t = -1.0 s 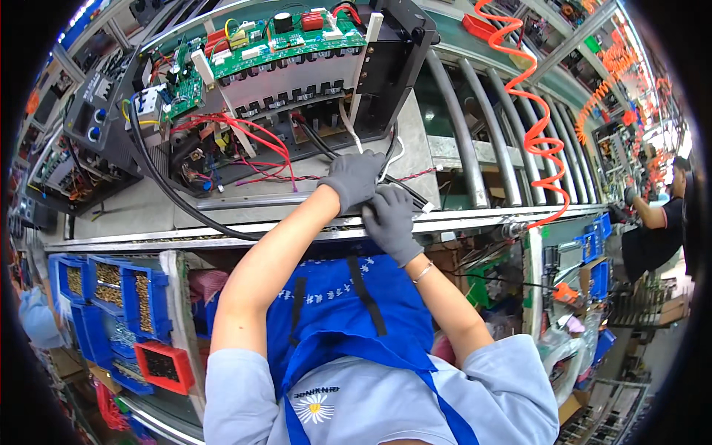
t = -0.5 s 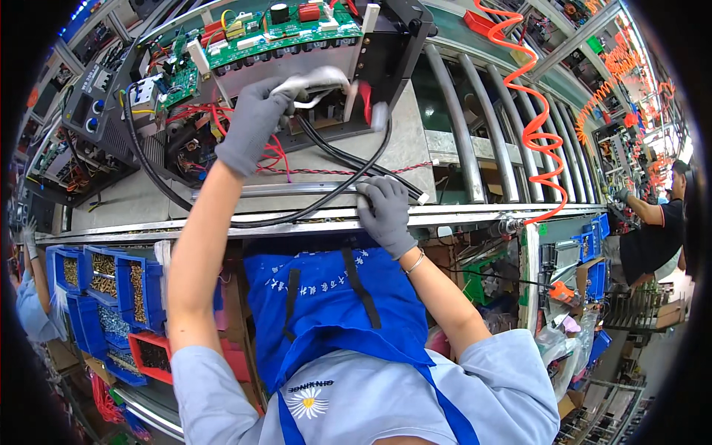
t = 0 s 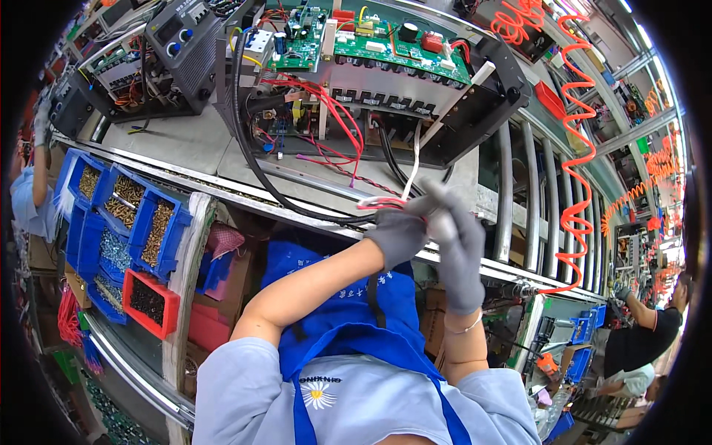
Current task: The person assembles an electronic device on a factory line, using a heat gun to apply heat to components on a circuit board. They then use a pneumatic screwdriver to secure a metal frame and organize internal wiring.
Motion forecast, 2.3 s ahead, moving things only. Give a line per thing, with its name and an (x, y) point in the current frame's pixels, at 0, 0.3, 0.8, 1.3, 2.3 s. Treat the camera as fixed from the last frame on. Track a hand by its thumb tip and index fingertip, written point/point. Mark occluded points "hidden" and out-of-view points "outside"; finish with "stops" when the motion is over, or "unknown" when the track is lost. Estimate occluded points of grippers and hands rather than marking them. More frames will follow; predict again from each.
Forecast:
white-sleeved red and black wire harness with white connector: (400, 200) (391, 198) (411, 175) (386, 160) (369, 100)
left hand: (422, 235)/(425, 226) (416, 234)/(419, 217) (405, 252)/(404, 222) (326, 218)/(329, 201) (303, 79)/(316, 74)
right hand: (422, 223)/(427, 182) (403, 213)/(432, 177) (419, 210)/(415, 192) (442, 212)/(456, 190) (303, 36)/(311, 31)

